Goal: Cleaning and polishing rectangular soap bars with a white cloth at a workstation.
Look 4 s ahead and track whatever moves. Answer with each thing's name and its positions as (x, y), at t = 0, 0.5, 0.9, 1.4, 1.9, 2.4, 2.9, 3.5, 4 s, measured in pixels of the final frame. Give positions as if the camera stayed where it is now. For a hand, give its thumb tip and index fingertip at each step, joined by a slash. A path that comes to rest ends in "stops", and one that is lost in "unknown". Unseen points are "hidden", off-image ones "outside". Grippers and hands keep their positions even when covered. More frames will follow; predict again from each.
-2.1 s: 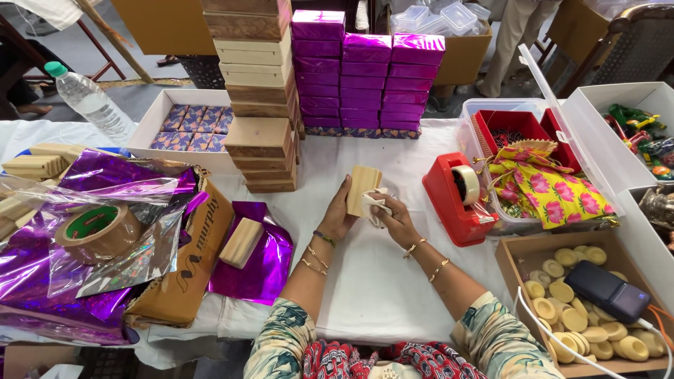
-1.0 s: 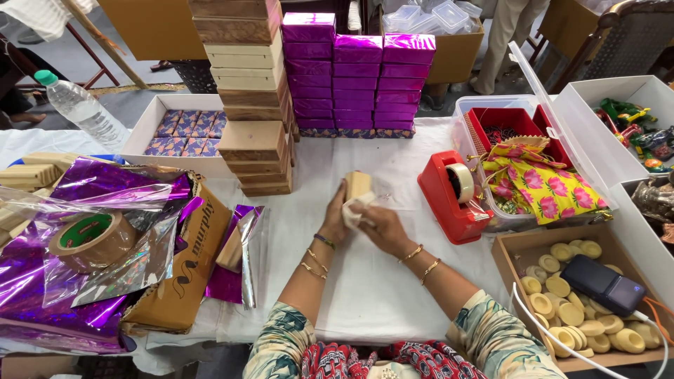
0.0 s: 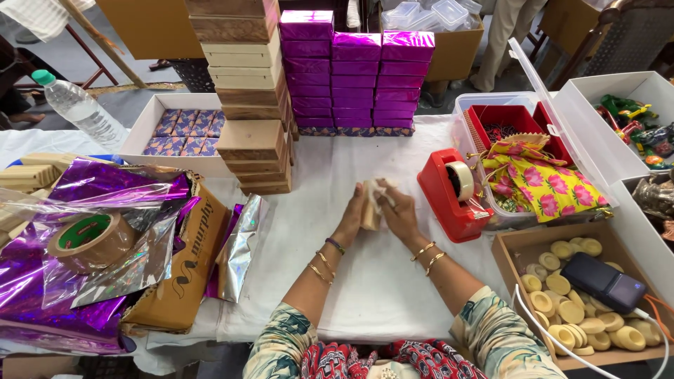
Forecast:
pale rectangular bar: (370, 206) (373, 212) (365, 204) (365, 196) (362, 193) (353, 192) (361, 192) (365, 203) (374, 210)
white cloth: (377, 193) (381, 194) (371, 201) (368, 206) (364, 210) (358, 212) (363, 206) (375, 194) (385, 190)
left hand: (357, 185)/(378, 186) (362, 187)/(381, 189) (354, 184)/(374, 187) (351, 184)/(371, 184) (343, 183)/(364, 183) (334, 179)/(357, 181) (342, 182)/(364, 181) (356, 184)/(370, 183) (365, 187)/(381, 188)
right hand: (379, 195)/(378, 180) (381, 194)/(379, 181) (371, 212)/(366, 199) (366, 215)/(361, 200) (362, 217)/(357, 204) (359, 219)/(353, 205) (369, 211)/(364, 195) (376, 206)/(373, 188) (383, 198)/(383, 183)

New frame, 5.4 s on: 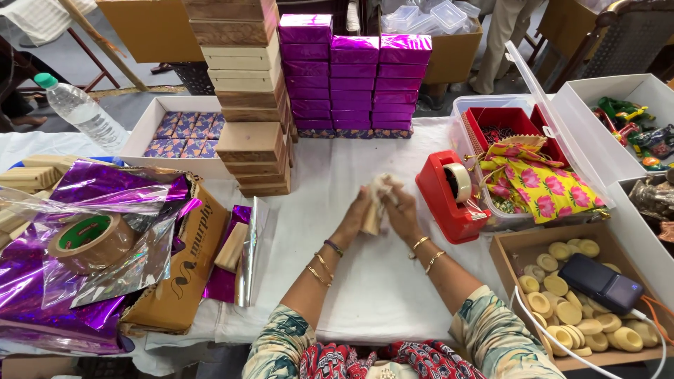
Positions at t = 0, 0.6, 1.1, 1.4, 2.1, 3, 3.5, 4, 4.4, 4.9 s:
pale rectangular bar: (372, 212) (375, 216) (360, 190) (355, 194) (371, 211) (364, 197) (353, 189) (358, 192) (364, 203) (362, 202)
white cloth: (383, 189) (391, 190) (371, 201) (367, 205) (384, 191) (367, 206) (361, 208) (362, 209) (374, 197) (372, 195)
left hand: (361, 188)/(382, 190) (366, 193)/(383, 199) (348, 185)/(352, 172) (344, 181)/(353, 173) (363, 190)/(375, 190) (354, 188)/(371, 191) (340, 184)/(359, 185) (346, 185)/(364, 189) (356, 187)/(372, 192) (351, 185)/(370, 189)
right hand: (375, 201)/(373, 188) (384, 194)/(384, 178) (363, 211)/(359, 199) (362, 213)/(360, 199) (376, 202)/(373, 189) (366, 218)/(361, 204) (364, 222)/(357, 207) (364, 216)/(359, 205) (375, 202)/(373, 191) (371, 202)/(369, 191)

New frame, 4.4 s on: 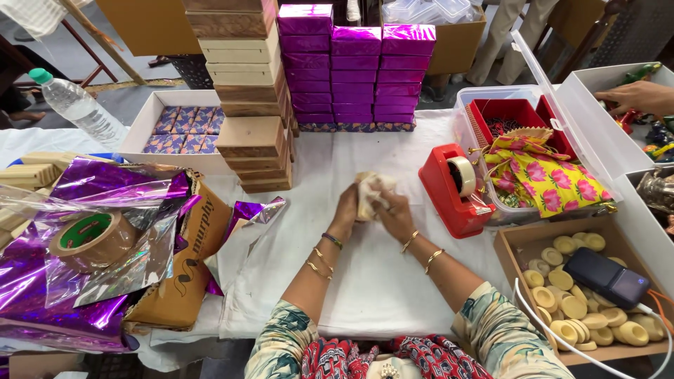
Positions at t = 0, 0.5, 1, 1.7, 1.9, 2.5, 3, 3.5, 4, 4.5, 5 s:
pale rectangular bar: (364, 197) (362, 196) (366, 200) (359, 187) (372, 206) (376, 207) (376, 202) (379, 198) (384, 191) stops
white cloth: (374, 191) (372, 189) (379, 186) (363, 204) (388, 184) (391, 182) (391, 185) (392, 180) (364, 204) (372, 198) (374, 194)
left hand: (356, 181)/(372, 186) (351, 179)/(370, 183) (354, 179)/(377, 189) (341, 176)/(367, 184) (360, 182)/(379, 191) (366, 185)/(381, 191) (380, 198)/(363, 183) (386, 214)/(378, 190) (372, 215)/(365, 188) stops
right hand: (375, 196)/(373, 185) (371, 196)/(369, 185) (376, 194)/(375, 182) (365, 212)/(360, 199) (377, 197)/(376, 185) (385, 188)/(384, 178) (385, 186)/(385, 181) (392, 179)/(395, 169) (366, 216)/(360, 202) (369, 206)/(369, 194) (368, 205)/(368, 194)

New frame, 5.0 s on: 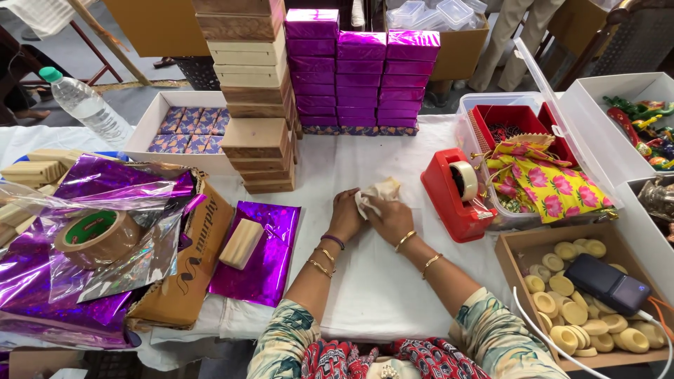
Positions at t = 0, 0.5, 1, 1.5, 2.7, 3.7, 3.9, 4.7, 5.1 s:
pale rectangular bar: (385, 191) (383, 192) (378, 196) (376, 201) (376, 199) (381, 191) (370, 189) (379, 193) (376, 191)
white cloth: (375, 196) (377, 196) (381, 193) (395, 185) (377, 192) (398, 182) (385, 176) (397, 179) (406, 183)
left hand: (373, 214)/(369, 198) (374, 215)/(369, 197) (377, 215)/(371, 195) (380, 213)/(371, 196) (373, 214)/(370, 197) (384, 204)/(375, 188) (378, 200)/(369, 185) stops
right hand: (369, 207)/(369, 196) (371, 205)/(370, 194) (376, 202)/(378, 191) (381, 195)/(385, 187) (374, 199)/(378, 190) (394, 179)/(390, 179) (384, 190)/(382, 178) (396, 179)/(395, 175) (403, 175)/(403, 176)

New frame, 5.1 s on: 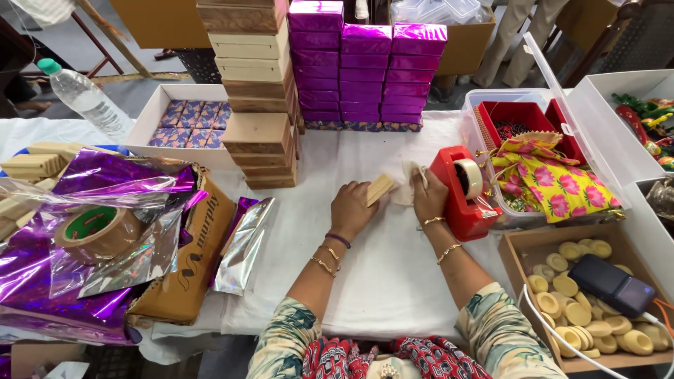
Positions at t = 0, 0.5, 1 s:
white cloth: (410, 181) (396, 180) (386, 180)
right hand: (406, 173)/(407, 174) (386, 190)/(390, 183) (385, 192)/(389, 184)

